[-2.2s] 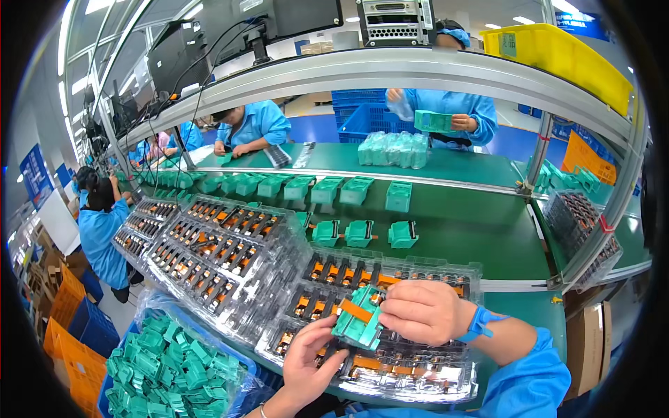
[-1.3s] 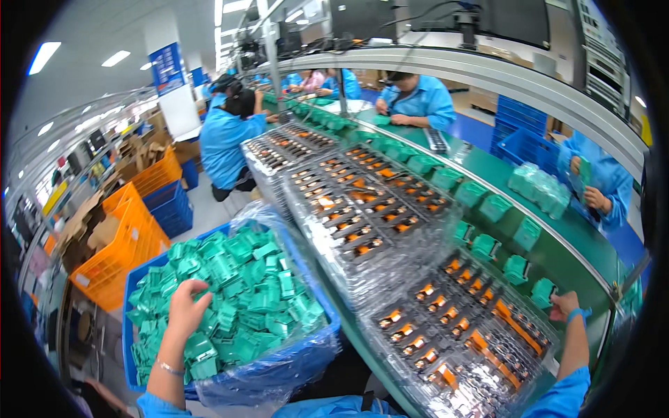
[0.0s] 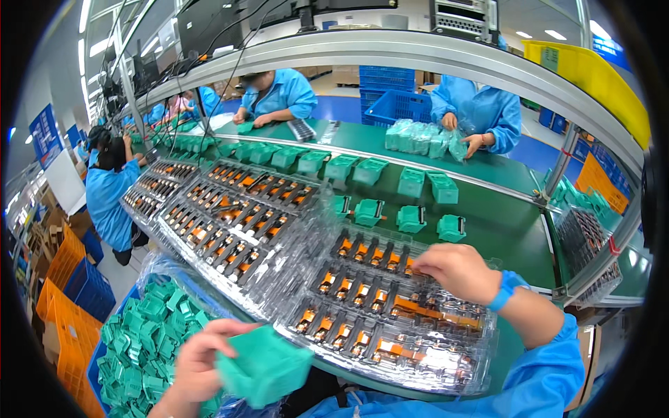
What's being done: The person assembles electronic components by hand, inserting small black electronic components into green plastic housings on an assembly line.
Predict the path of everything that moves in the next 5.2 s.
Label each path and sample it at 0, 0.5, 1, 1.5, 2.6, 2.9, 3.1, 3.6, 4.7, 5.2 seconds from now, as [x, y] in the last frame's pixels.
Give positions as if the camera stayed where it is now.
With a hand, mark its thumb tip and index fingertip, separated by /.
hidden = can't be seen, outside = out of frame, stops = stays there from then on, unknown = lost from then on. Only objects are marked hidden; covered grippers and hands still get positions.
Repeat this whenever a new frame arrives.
green plastic housing: [263, 364] [369, 290] [358, 292] [367, 283] [380, 291] [384, 292] [388, 296] [388, 297] [461, 227] [443, 255]
black component with orange ribbon: hidden hidden hidden [418, 260] [398, 277] [400, 282] [401, 287] [403, 284] [472, 227] [447, 239]
left hand: [249, 374]/[232, 357] [337, 295]/[336, 276] [348, 285]/[344, 263] [354, 294]/[352, 266] [375, 314]/[362, 271] [378, 316]/[363, 272] [379, 319]/[367, 273] [380, 319]/[363, 272] [171, 350]/[160, 335] [366, 325]/[386, 300]
right hand: [423, 272]/[417, 267] [386, 273]/[398, 265] [426, 245]/[429, 238] [413, 254]/[420, 252] [403, 291]/[405, 276] [401, 295]/[403, 280] [402, 301]/[402, 286] [401, 293]/[401, 285] [467, 227]/[474, 224] [461, 267]/[454, 256]

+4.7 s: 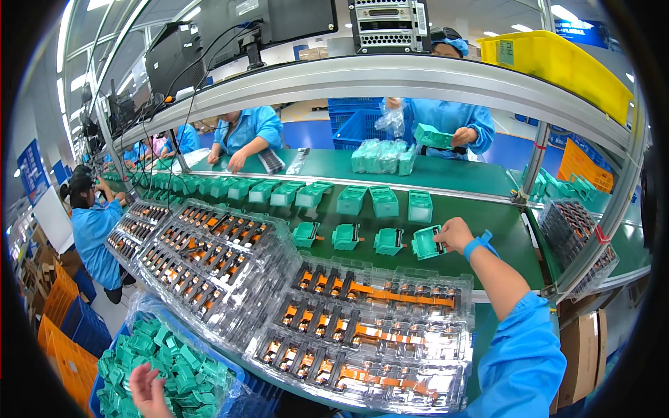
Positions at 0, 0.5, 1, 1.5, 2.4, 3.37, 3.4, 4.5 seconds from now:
green plastic housing: [426, 242] [386, 282] [385, 321] [422, 231] [382, 249] stops
black component with orange ribbon: [439, 240] [385, 268] [420, 241] [435, 228] hidden hidden hidden [380, 242]
black component with orange ribbon: hidden hidden hidden hidden [326, 286] [334, 276] [334, 276] [351, 286]
left hand: [153, 380]/[143, 367] [304, 357]/[316, 334] [379, 301]/[381, 288] [272, 291]/[277, 264] [137, 372]/[133, 364] [126, 358]/[133, 353] [125, 357]/[132, 353] [306, 324]/[299, 314]
right hand: [434, 241]/[441, 238] [412, 291]/[400, 282] [411, 310]/[402, 301] [432, 225]/[440, 224] [343, 293]/[345, 288] [347, 277]/[344, 268] [345, 279]/[341, 272] [355, 300]/[357, 288]

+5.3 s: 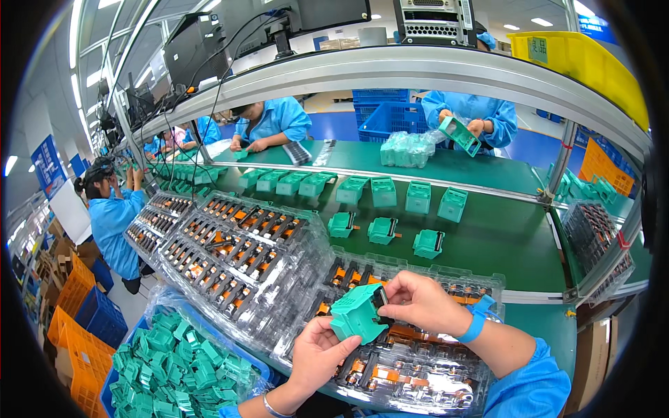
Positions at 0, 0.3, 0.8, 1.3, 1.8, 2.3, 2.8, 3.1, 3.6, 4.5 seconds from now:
green plastic housing: [359, 313] [362, 318] [399, 286] [456, 243] [426, 249] stops
black component with orange ribbon: [380, 301] [383, 309] [414, 269] [468, 241] [433, 245] stops
green plastic housing: hidden hidden hidden hidden hidden hidden hidden [146, 339] [356, 336] [356, 297]
black component with orange ribbon: hidden hidden hidden hidden hidden [368, 273] [396, 265] [395, 265] [368, 325] [386, 283]
left hand: [354, 339]/[341, 323] [357, 343]/[345, 327] [314, 358]/[295, 336] [153, 382]/[143, 374] [145, 375]/[136, 364] [139, 346]/[133, 338] [158, 334]/[155, 329] [141, 337]/[136, 331] [348, 327]/[350, 315] [345, 311]/[332, 302]
right hand: [382, 309]/[386, 297] [381, 321]/[389, 310] [426, 296]/[423, 288] [463, 241]/[470, 241] [447, 215]/[447, 221] [362, 287]/[369, 280] [390, 277]/[396, 267] [392, 277]/[388, 264] [372, 347]/[366, 340] [392, 293]/[395, 282]

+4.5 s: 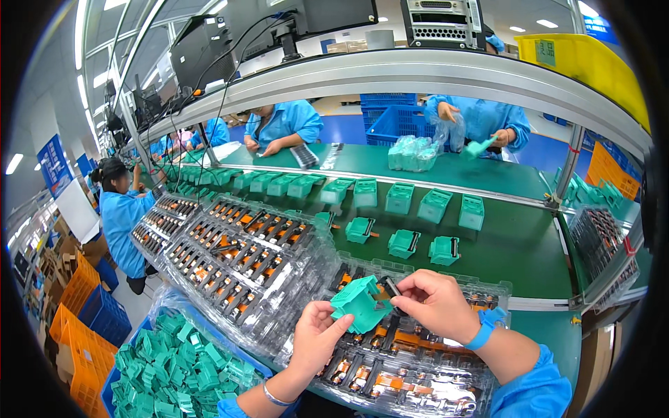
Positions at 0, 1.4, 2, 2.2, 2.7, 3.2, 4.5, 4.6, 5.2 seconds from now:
green plastic housing: [361, 303] [403, 287] [474, 252] [468, 250] [445, 257] stops
black component with orange ribbon: [391, 289] [420, 271] [484, 248] [479, 247] [456, 254] stops
green plastic housing: hidden hidden hidden hidden hidden hidden [312, 326] [318, 326] [359, 319]
black component with orange ribbon: hidden hidden hidden hidden hidden [333, 281] [347, 283] [346, 282] [386, 304]
left hand: [349, 317]/[337, 308] [324, 343]/[312, 324] [148, 379]/[142, 373] [140, 383]/[134, 378] [159, 338]/[145, 334] [144, 348]/[140, 342] [305, 318]/[310, 307] [315, 327]/[318, 314] [355, 338]/[339, 307]
right hand: [397, 301]/[400, 290] [433, 302]/[431, 292] [480, 251]/[485, 249] [478, 248]/[484, 250] [508, 229]/[503, 229] [413, 304]/[410, 301] [356, 281]/[355, 268] [347, 283]/[353, 274] [392, 317]/[400, 293]

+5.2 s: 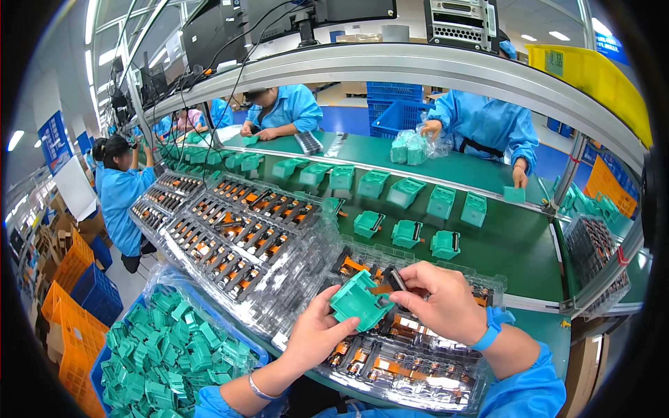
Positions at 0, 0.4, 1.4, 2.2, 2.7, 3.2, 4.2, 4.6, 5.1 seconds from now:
green plastic housing: [361, 301] [370, 303] [384, 310] [478, 238] [449, 247] stops
black component with orange ribbon: [393, 281] [397, 284] [405, 300] [488, 235] [461, 246] stops
green plastic housing: hidden hidden hidden hidden hidden hidden [156, 342] [309, 334] [327, 318]
black component with orange ribbon: hidden hidden hidden hidden hidden hidden [337, 268] [345, 264] [404, 256]
left hand: [356, 319]/[340, 290] [368, 324]/[348, 290] [376, 333]/[360, 294] [158, 340]/[142, 322] [122, 343]/[117, 335] [121, 323]/[116, 310] [144, 351]/[136, 328] [294, 368]/[297, 309] [317, 301]/[335, 289]
right hand: [395, 298]/[403, 276] [394, 303]/[402, 283] [391, 317]/[400, 302] [478, 243]/[484, 237] [497, 227]/[499, 228] [504, 268]/[503, 260] [334, 279]/[334, 263] [343, 268]/[343, 259] [412, 259]/[411, 245]

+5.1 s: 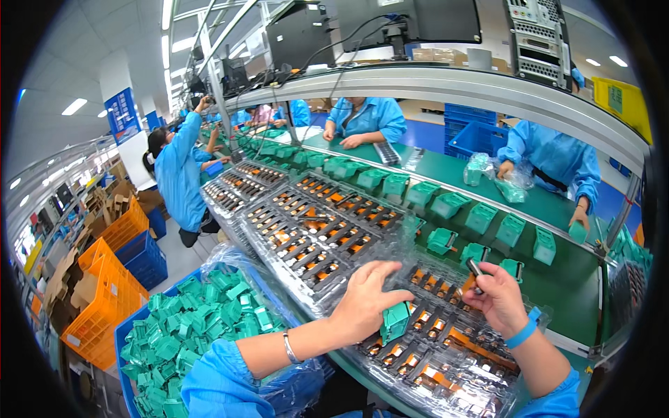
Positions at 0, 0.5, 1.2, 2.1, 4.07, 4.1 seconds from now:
green plastic housing: [394, 321] [425, 307] [442, 309] [477, 302] [517, 276] [517, 276]
black component with orange ribbon: [474, 275] [497, 277] [465, 302] [492, 287] hidden hidden
left hand: [389, 303]/[409, 294] [421, 299]/[416, 292] [443, 320]/[435, 289] [426, 337]/[422, 293] [165, 306]/[154, 295] [163, 306]/[152, 295]
right hand: [481, 278]/[481, 266] [500, 284]/[501, 280] [465, 310]/[467, 306] [495, 306]/[497, 296] [514, 309]/[510, 309] [514, 309]/[510, 309]

